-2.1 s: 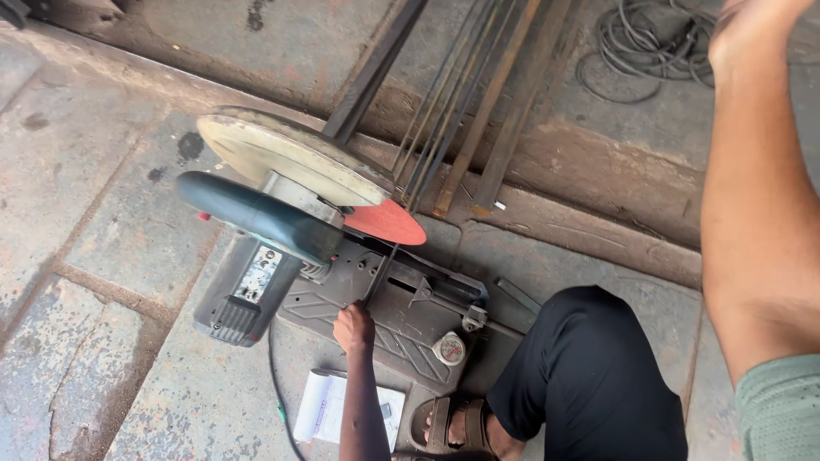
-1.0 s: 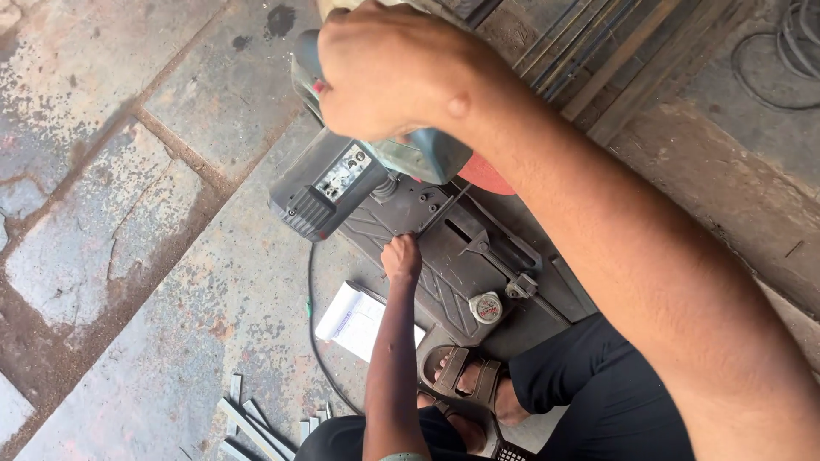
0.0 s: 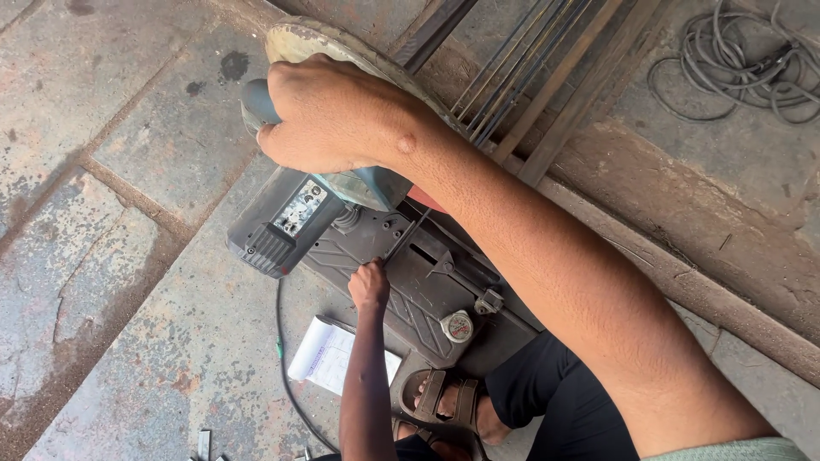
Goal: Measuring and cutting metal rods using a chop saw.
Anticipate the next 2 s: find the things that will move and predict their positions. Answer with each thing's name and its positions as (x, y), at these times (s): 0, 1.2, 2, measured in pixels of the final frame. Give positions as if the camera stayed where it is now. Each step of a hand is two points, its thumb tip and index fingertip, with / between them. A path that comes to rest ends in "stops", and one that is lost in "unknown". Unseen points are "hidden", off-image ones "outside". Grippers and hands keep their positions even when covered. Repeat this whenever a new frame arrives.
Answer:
right hand: (283, 132)/(299, 96) (268, 136)/(303, 125) (257, 133)/(305, 136)

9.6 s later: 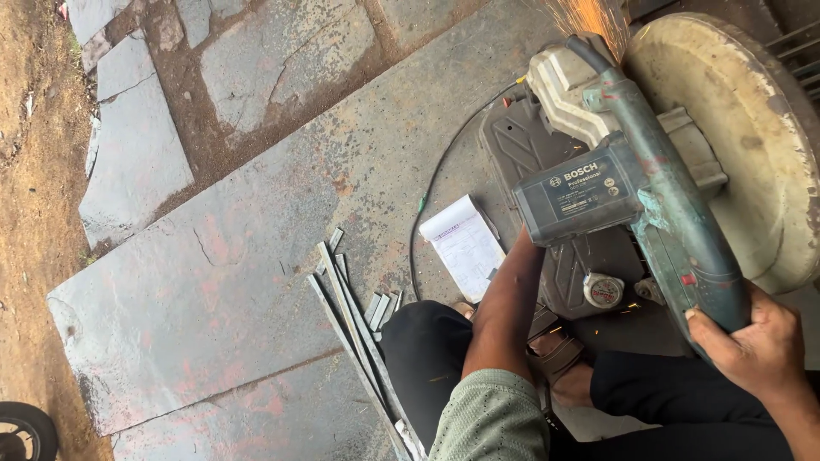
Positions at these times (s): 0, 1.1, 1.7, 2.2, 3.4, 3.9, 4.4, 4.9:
Bosch chop saw with red disc: (647, 179) (648, 179) (633, 168) (652, 225) (601, 200) (604, 199) (634, 174) (638, 192)
short flat steel strip: hidden hidden (547, 242) (529, 295) (629, 253) (579, 256) (494, 295) (499, 304)
left hand: (560, 169)/(576, 161) (557, 169)/(573, 154) (576, 282)/(567, 240) (568, 275)/(564, 265) (627, 291)/(622, 252) (588, 263)/(598, 230) (486, 300)/(499, 289) (492, 297)/(508, 311)
right hand: (695, 312)/(700, 280) (696, 309)/(699, 296) (676, 188)/(726, 136) (618, 140)/(626, 86) (551, 107)/(601, 131) (565, 106)/(621, 123) (584, 84)/(620, 101) (617, 132)/(624, 69)

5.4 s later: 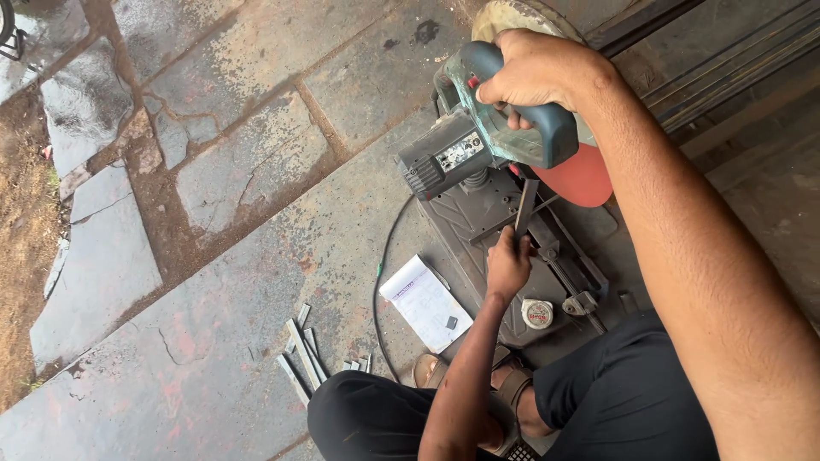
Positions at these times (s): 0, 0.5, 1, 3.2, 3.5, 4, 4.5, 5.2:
Bosch chop saw with red disc: (506, 131) (504, 134) (502, 135) hidden (509, 149) stops
short flat steel strip: (520, 224) (515, 219) (521, 210) (448, 283) (423, 293) (418, 303) (411, 298) (506, 291)
long dark flat steel bar: (536, 209) (536, 209) (536, 209) (536, 209) (536, 209) (532, 226) (524, 247) (475, 234)
left hand: (528, 235)/(524, 236) (517, 220)/(515, 214) (524, 218)/(517, 215) (448, 291)/(455, 300) (437, 305)/(426, 308) (429, 307)/(421, 306) (422, 304)/(411, 294) (501, 303)/(502, 287)

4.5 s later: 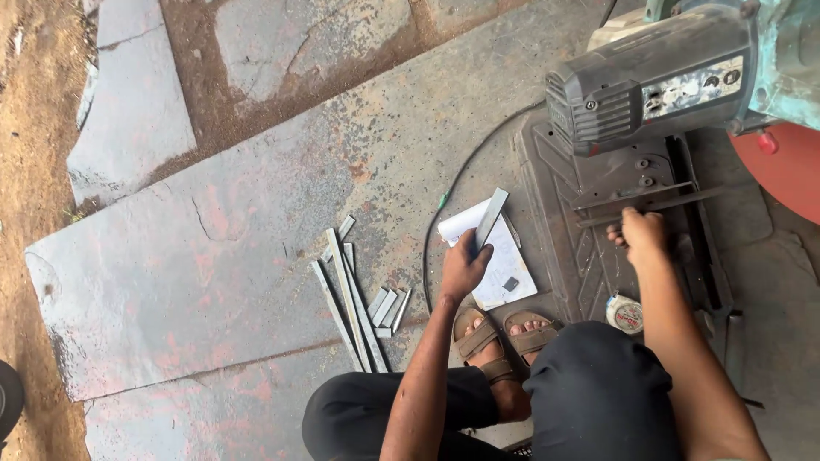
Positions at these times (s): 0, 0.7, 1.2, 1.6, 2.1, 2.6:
short flat steel strip: (479, 237) (600, 253) (594, 237) (594, 234) (594, 232) (590, 227)
left hand: (492, 248)/(479, 231) (589, 263)/(593, 244) (591, 249)/(595, 241) (579, 243)/(583, 231) (579, 247)/(578, 238) (574, 241)/(578, 217)
right hand: (626, 209)/(618, 216) (617, 261)/(600, 234) (617, 244)/(610, 233) (607, 238)/(607, 230) (592, 252)/(593, 244) (610, 237)/(611, 226)

